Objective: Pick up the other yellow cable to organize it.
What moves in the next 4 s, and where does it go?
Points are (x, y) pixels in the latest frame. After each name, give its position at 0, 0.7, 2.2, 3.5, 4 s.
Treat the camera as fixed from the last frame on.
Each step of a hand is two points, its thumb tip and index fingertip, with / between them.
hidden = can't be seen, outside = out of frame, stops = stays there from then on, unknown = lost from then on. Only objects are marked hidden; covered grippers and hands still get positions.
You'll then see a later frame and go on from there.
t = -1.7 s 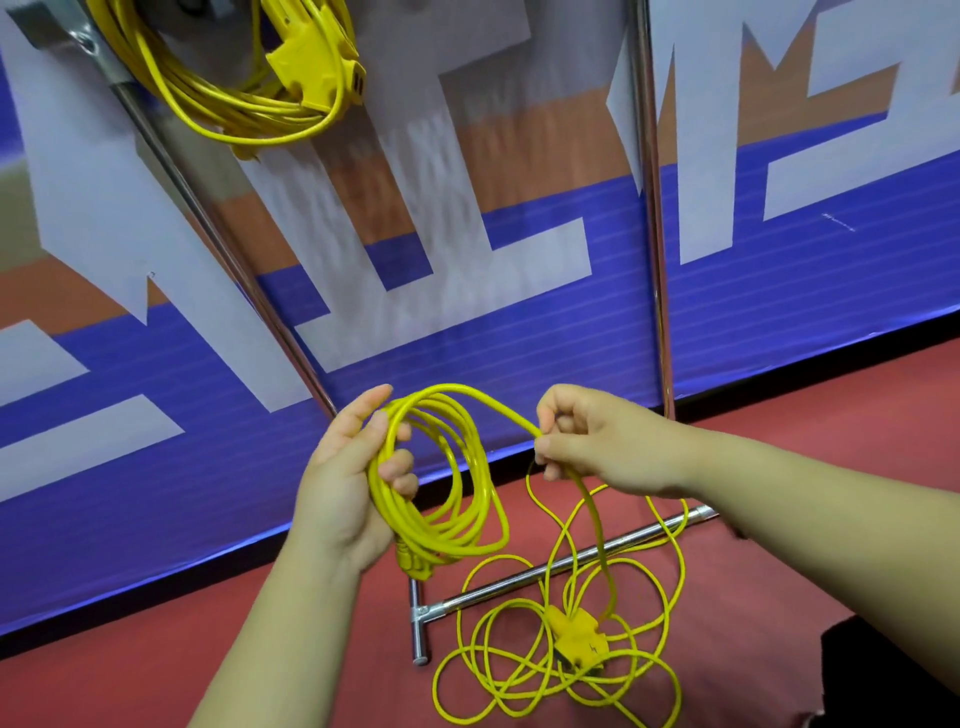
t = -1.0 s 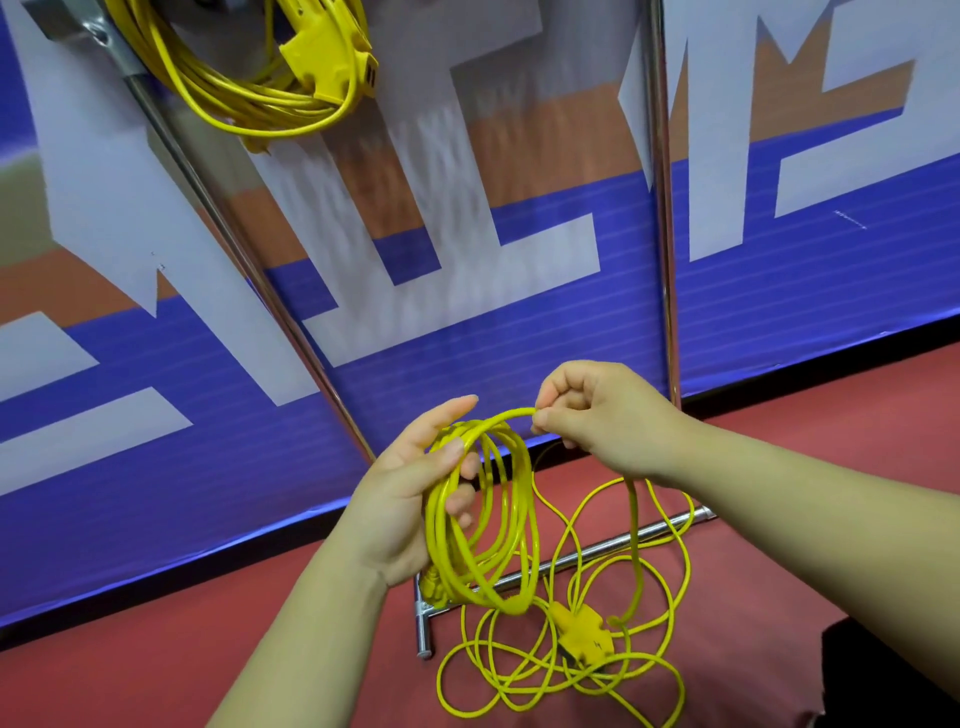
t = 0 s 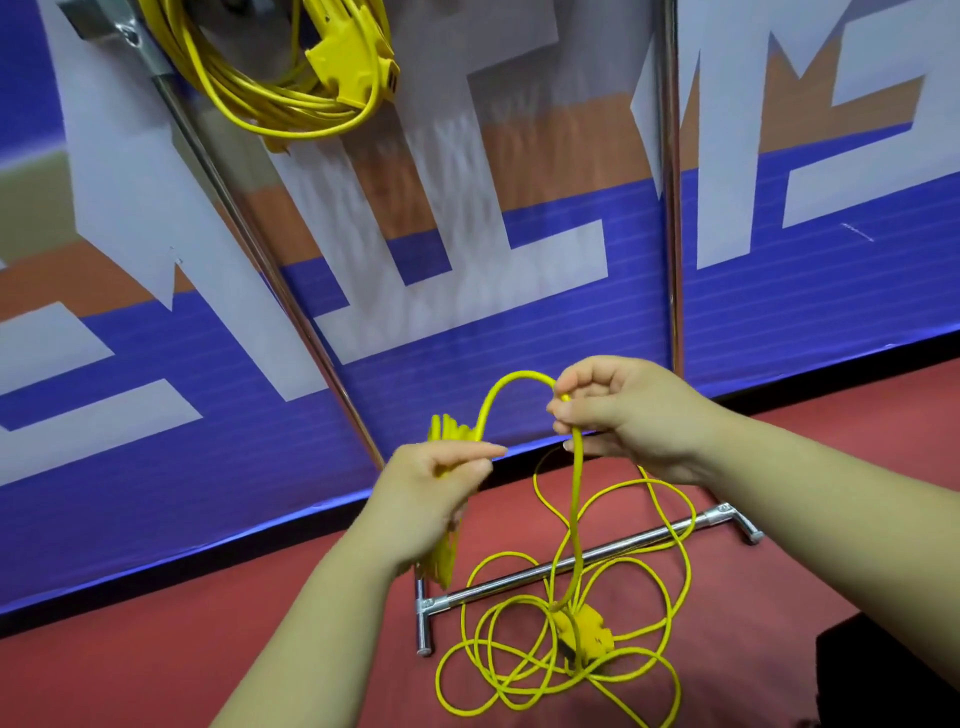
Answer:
yellow extension cable: (447, 540) (491, 558) (415, 526) (486, 544) (452, 541)
left hand: (484, 460)/(505, 450) (529, 453)/(543, 461) (373, 434)/(377, 400) (521, 472)/(522, 419) (423, 434)/(440, 397)
right hand: (552, 411)/(556, 393) (561, 388)/(579, 376) (588, 540)/(572, 539) (547, 422)/(569, 424) (560, 450)/(563, 443)

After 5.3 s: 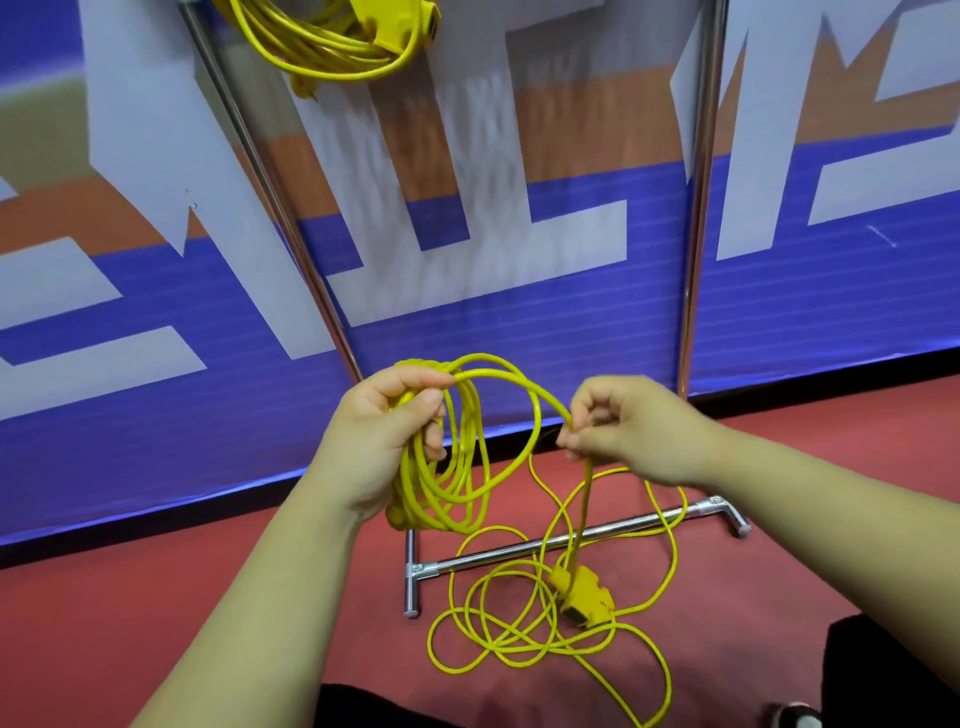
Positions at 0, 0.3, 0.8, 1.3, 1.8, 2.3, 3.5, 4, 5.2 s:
yellow extension cable: (450, 503) (457, 529) (536, 554) (541, 534) (482, 465) (395, 487) (417, 529) (444, 517) (464, 524)
left hand: (438, 395)/(455, 386) (498, 450)/(519, 440) (620, 485)/(617, 456) (603, 451)/(606, 450) (431, 339)/(449, 333) (331, 357)/(347, 355) (428, 443)/(439, 433) (434, 430)/(451, 402) (467, 426)/(482, 399)
right hand: (569, 443)/(582, 433) (580, 350)/(588, 336) (584, 330)/(584, 325) (623, 333)/(623, 312) (558, 504)/(577, 476) (508, 464)/(524, 448) (698, 480)/(692, 481) (645, 414)/(651, 415) (660, 372)/(648, 365)

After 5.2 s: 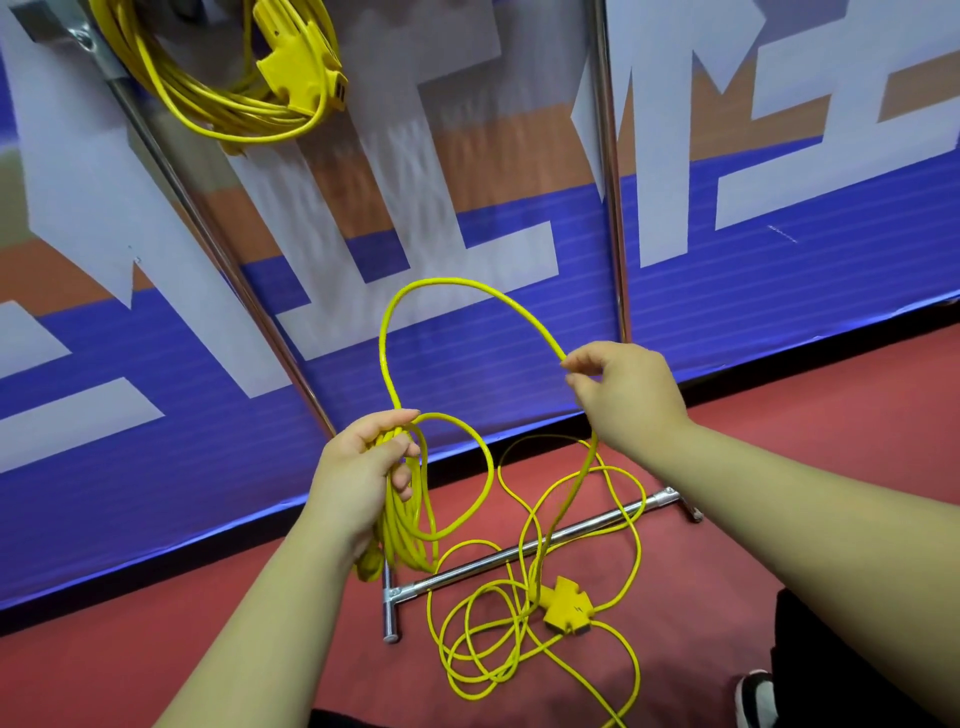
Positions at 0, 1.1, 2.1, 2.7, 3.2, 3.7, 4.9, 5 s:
yellow extension cable: (408, 533) (455, 523) (412, 512) (447, 568) (407, 477) (374, 486) (380, 520) (387, 524)
left hand: (405, 442)/(417, 416) (452, 442)/(458, 414) (404, 444)/(408, 428) (511, 488)/(516, 484) (346, 375)/(359, 371) (298, 375)/(310, 387) (365, 442)/(366, 410) (378, 441)/(379, 414)
right hand: (574, 374)/(564, 369) (507, 437)/(493, 442) (511, 433)/(512, 421) (477, 388)/(479, 371) (495, 538)/(509, 507) (437, 537)/(457, 509) (533, 536)/(512, 547) (510, 550)/(486, 558)

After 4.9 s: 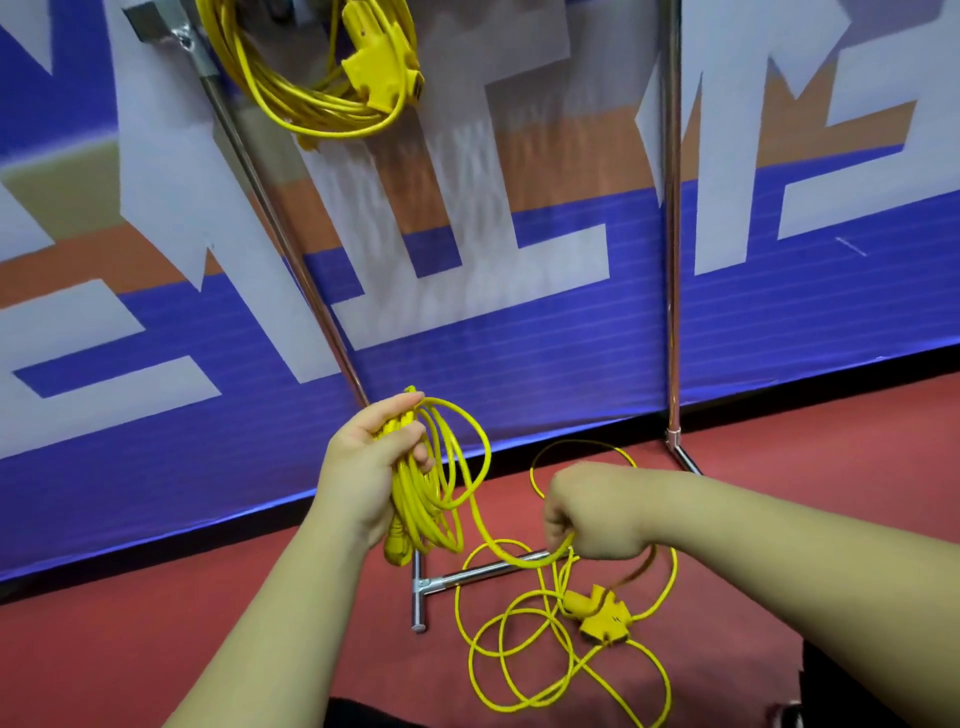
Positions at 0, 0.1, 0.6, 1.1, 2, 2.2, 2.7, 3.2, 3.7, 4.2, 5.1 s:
yellow extension cable: (432, 507) (440, 511) (505, 523) (458, 480) (482, 554) (489, 554) (448, 469) (396, 477) (404, 509) (406, 506) (497, 536)
left hand: (422, 430)/(424, 399) (434, 431)/(436, 404) (509, 441)/(514, 418) (432, 395)/(417, 356) (543, 505)/(539, 476) (540, 490)/(548, 484) (405, 379)/(417, 373) (360, 398)/(366, 385) (387, 428)/(387, 398) (403, 425)/(395, 399) (519, 457)/(507, 402)
right hand: (581, 537)/(558, 547) (561, 549)/(535, 554) (532, 423)/(560, 407) (537, 456)/(560, 442) (514, 377)/(512, 362) (519, 366)/(517, 349) (537, 507)/(558, 476) (502, 448)/(514, 441) (571, 455)/(563, 455) (522, 555)/(508, 562) (514, 422)/(542, 408)

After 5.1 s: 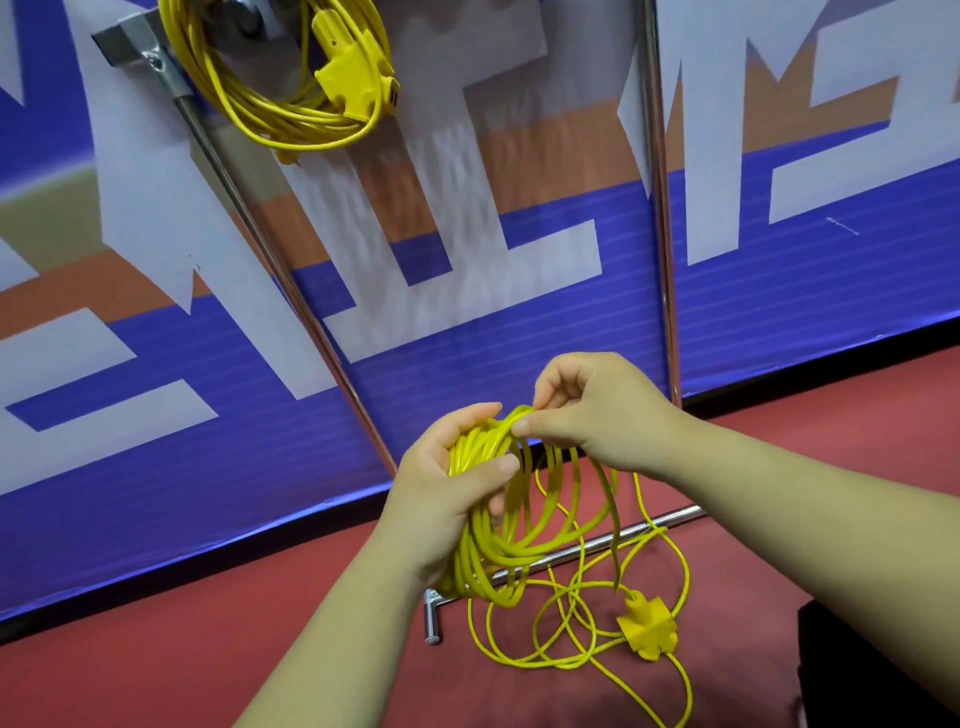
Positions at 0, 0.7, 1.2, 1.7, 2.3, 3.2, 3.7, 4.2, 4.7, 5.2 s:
yellow extension cable: (502, 548) (463, 520) (503, 558) (544, 565) (534, 523) (373, 521) (403, 520) (415, 515) (523, 536) (545, 527)
left hand: (520, 465)/(504, 409) (466, 453)/(474, 431) (530, 488)/(541, 470) (593, 507)/(593, 481) (546, 451)/(540, 461) (340, 423)/(343, 422) (372, 443)/(372, 406) (398, 434)/(389, 401) (520, 442)/(520, 412) (553, 451)/(526, 372)
right hand: (512, 429)/(540, 412) (548, 438)/(546, 423) (536, 403)/(534, 389) (548, 396)/(547, 380) (558, 404)/(568, 392) (494, 502)/(503, 489) (585, 457)/(579, 460) (556, 542)/(528, 549) (537, 443)/(530, 418) (557, 408)/(589, 389)

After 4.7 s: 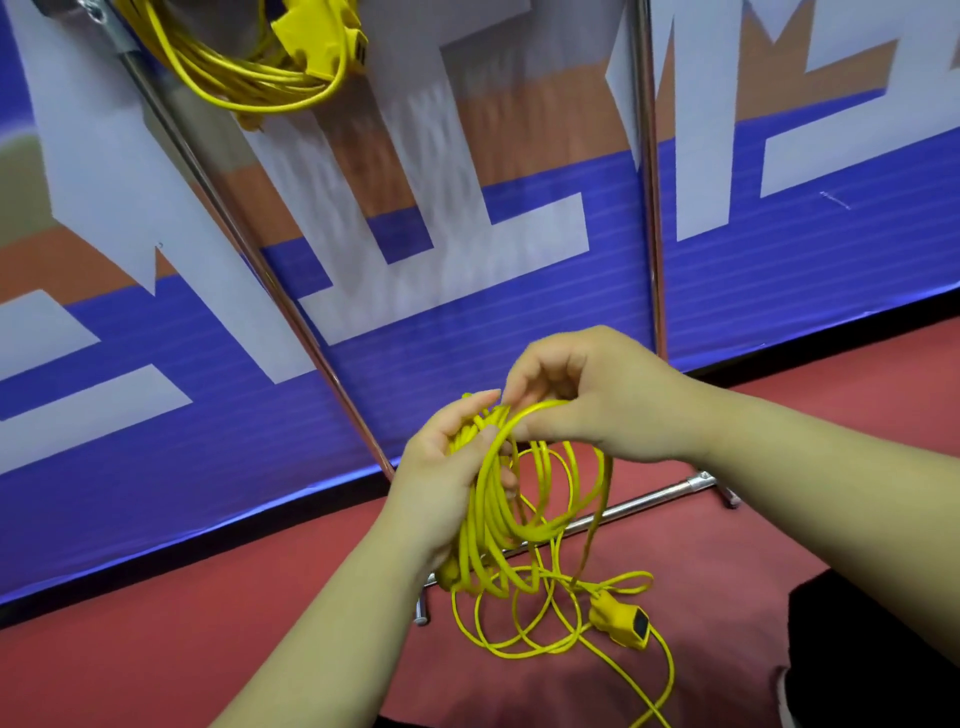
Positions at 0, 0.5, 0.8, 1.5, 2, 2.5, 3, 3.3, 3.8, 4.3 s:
yellow extension cable: (502, 525) (526, 516) (446, 478) (469, 542) (542, 542) (495, 474) (398, 442) (360, 489) (390, 492) (413, 480)
left hand: (500, 428)/(501, 396) (534, 437)/(506, 354) (424, 391)/(412, 341) (496, 492)/(510, 464) (586, 480)/(588, 475) (495, 391)/(505, 390) (329, 347)/(342, 345) (321, 402)/(324, 383) (351, 412)/(348, 375) (400, 407)/(399, 378)
right hand: (517, 430)/(509, 404) (538, 392)/(572, 371) (556, 414)/(566, 397) (502, 381)/(497, 365) (526, 367)/(530, 350) (569, 411)/(582, 397) (524, 531)/(503, 515) (499, 470)/(477, 478) (578, 415)/(568, 422) (546, 498)/(518, 505)

